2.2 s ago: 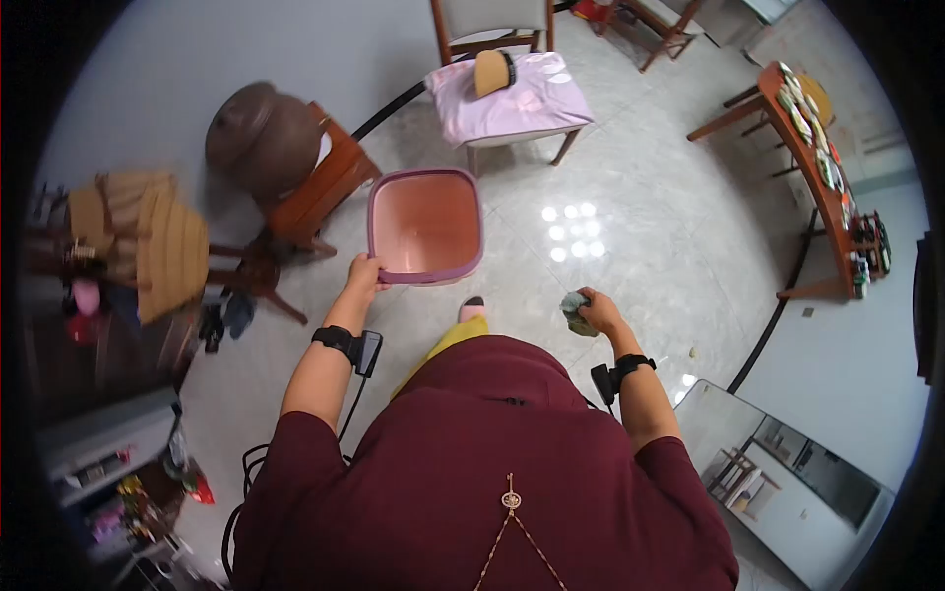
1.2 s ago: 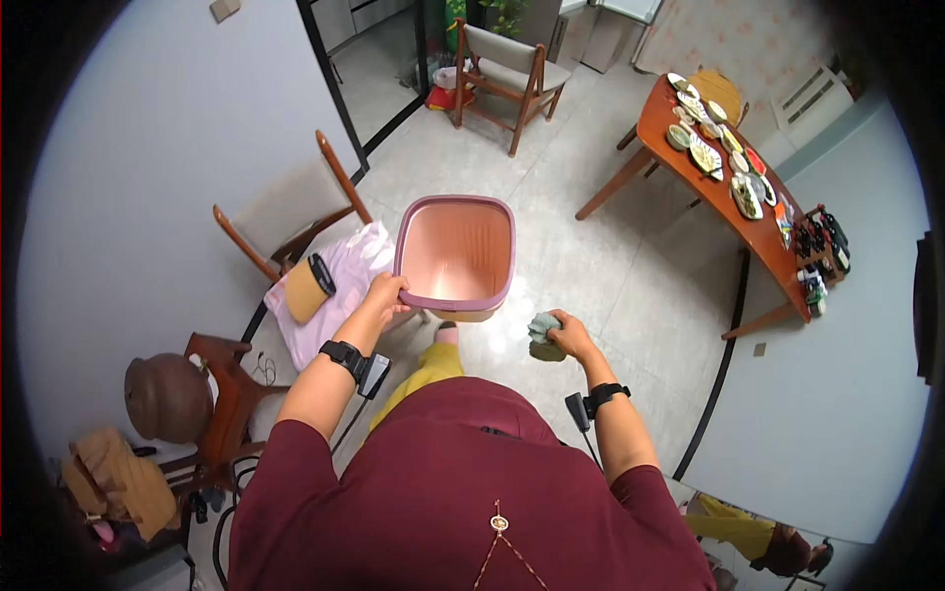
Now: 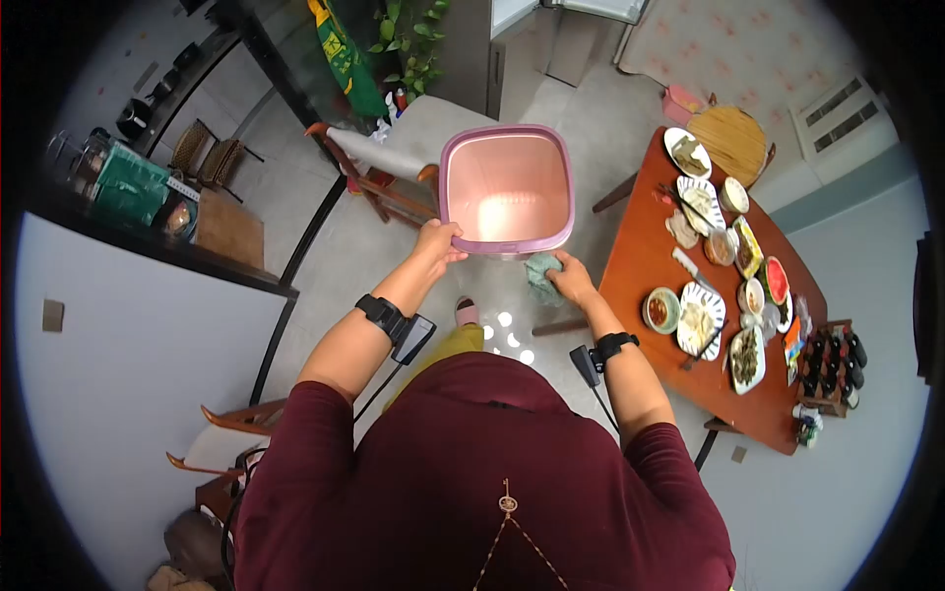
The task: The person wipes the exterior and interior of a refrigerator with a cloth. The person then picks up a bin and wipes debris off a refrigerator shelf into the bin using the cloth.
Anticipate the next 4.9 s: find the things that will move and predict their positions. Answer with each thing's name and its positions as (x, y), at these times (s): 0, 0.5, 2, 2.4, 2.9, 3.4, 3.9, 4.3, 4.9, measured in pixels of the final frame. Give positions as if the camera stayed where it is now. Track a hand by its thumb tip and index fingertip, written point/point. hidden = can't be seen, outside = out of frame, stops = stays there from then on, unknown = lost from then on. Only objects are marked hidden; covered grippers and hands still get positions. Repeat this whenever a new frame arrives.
pink bin with purple rim: (506, 189) (493, 93) (467, 79) stops
green cloth: (543, 278) (562, 169) outside outside outside outside outside outside (581, 0)
left hand: (461, 229)/(457, 225) (470, 123)/(468, 126) (453, 44)/(451, 45) (489, 20)/(489, 22) (501, 17)/(501, 19) outside outside outside outside
right hand: (548, 272)/(546, 255) (565, 164)/(563, 155) outside outside outside outside outside outside outside

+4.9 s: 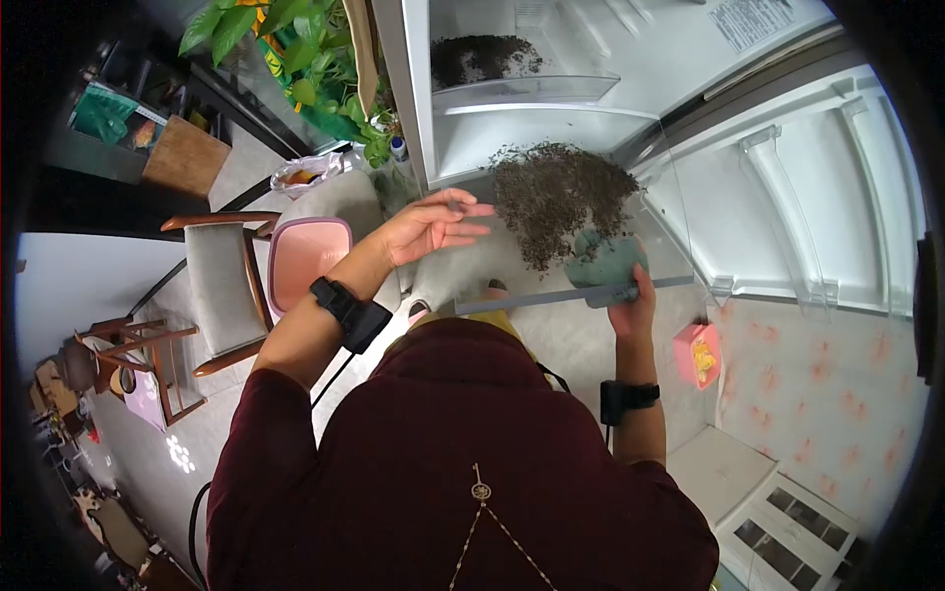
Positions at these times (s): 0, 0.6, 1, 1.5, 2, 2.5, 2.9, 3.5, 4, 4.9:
green cloth: (605, 266) (573, 323) (552, 320) (505, 346) (425, 352) (376, 352) (329, 353) (351, 348) (355, 278) (334, 277)
glass refrigerator shelf: (558, 207) (530, 266) (515, 265) (450, 292) (362, 305) (310, 319) (271, 330) (260, 341) stops
left hand: (459, 212)/(479, 192) (444, 266)/(467, 239) (426, 282)/(444, 255) (378, 303)/(399, 278) (303, 327)/(322, 300) (262, 363)/(273, 336) (244, 387)/(240, 355) (240, 407)/(231, 381) stops
right hand: (641, 267)/(633, 237) (601, 325)/(599, 298) (576, 321)/(571, 294) (525, 348)/(526, 322) (442, 351)/(441, 326) (385, 347)/(382, 329) (339, 344)/(331, 329) (346, 349)/(339, 335) (350, 276)/(343, 266) (327, 268)/(324, 256)

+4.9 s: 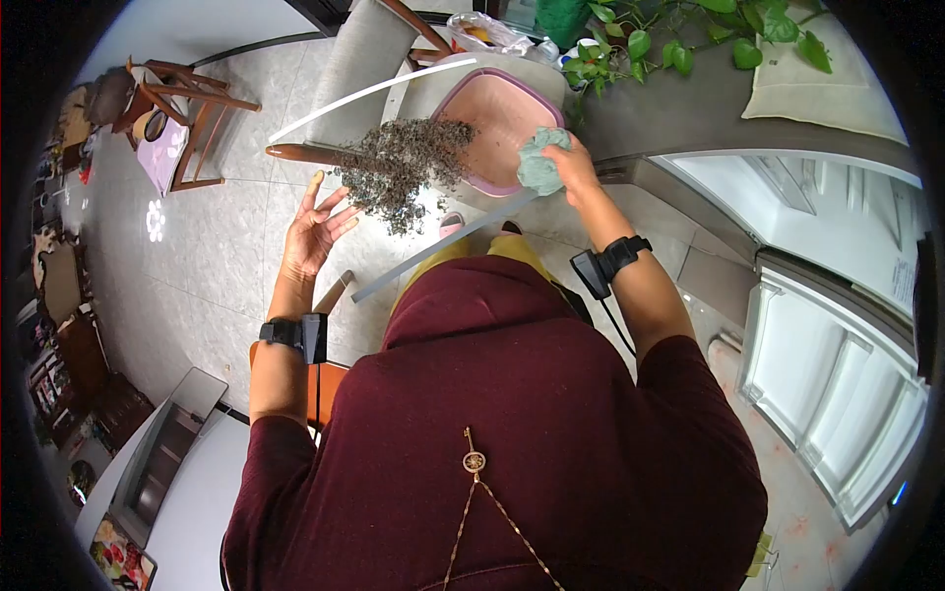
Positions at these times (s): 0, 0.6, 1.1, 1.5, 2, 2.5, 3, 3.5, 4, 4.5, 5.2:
green cloth: (540, 161) (571, 157) (599, 156) (532, 171) (496, 184) (508, 168) (478, 185) (492, 166) (474, 202) (493, 159) (444, 204)
right hand: (544, 149)/(542, 134) (580, 147)/(582, 130) (607, 147)/(608, 128) (539, 174)/(528, 148) (513, 202)/(485, 192) (514, 186)/(495, 167) (501, 196)/(478, 189) (508, 177)/(488, 168) (495, 206)/(470, 202) (507, 171)/(488, 159) (469, 210)/(441, 211)

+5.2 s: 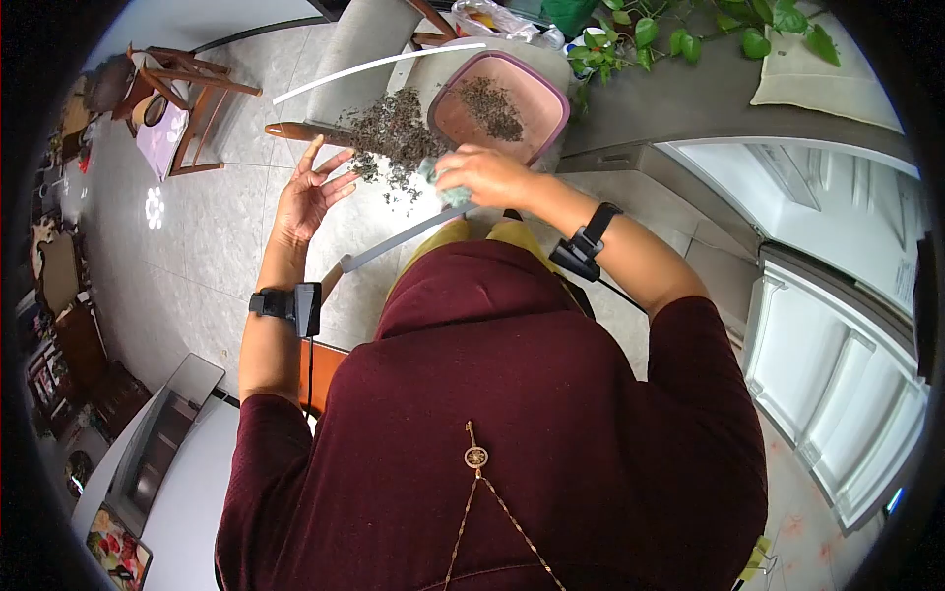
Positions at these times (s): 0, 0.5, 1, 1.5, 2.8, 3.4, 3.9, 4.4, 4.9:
green cloth: (444, 183) (471, 169) (461, 170) (456, 186) (470, 148) (390, 174) (403, 146) (354, 126) (458, 121)
right hand: (470, 190)/(441, 190) (492, 179)/(465, 169) (483, 179)/(456, 174) (478, 191)/(452, 190) (489, 160)/(464, 149) (420, 183)/(382, 178) (419, 159)/(396, 142) (368, 141)/(348, 125) (461, 118)/(452, 95)

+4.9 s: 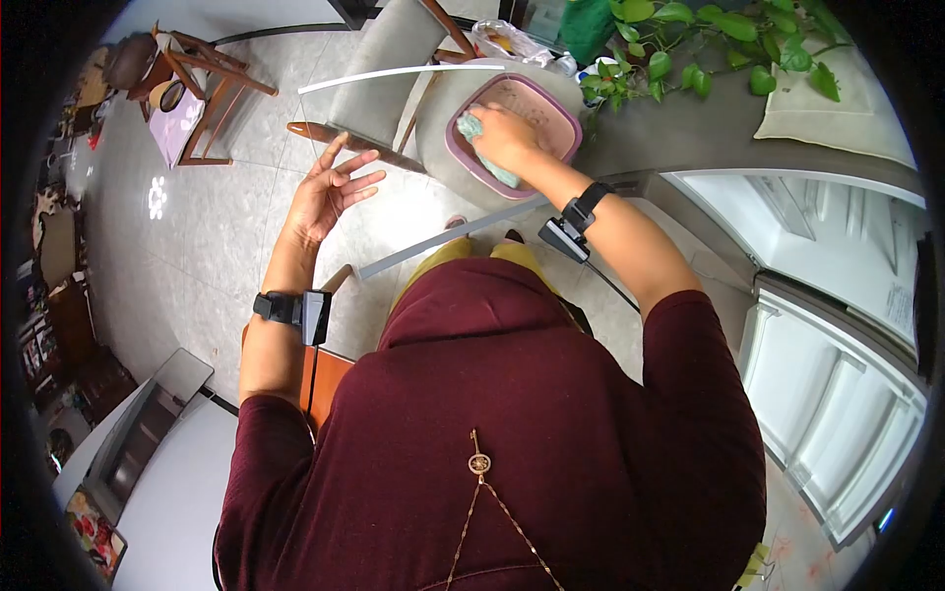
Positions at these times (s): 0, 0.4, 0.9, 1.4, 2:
green cloth: (475, 137) (400, 114) (496, 108) (502, 130) (540, 138)
right hand: (479, 136)/(472, 113) (416, 129)/(395, 111) (503, 120)/(495, 96) (510, 147)/(501, 123) (536, 132)/(539, 115)

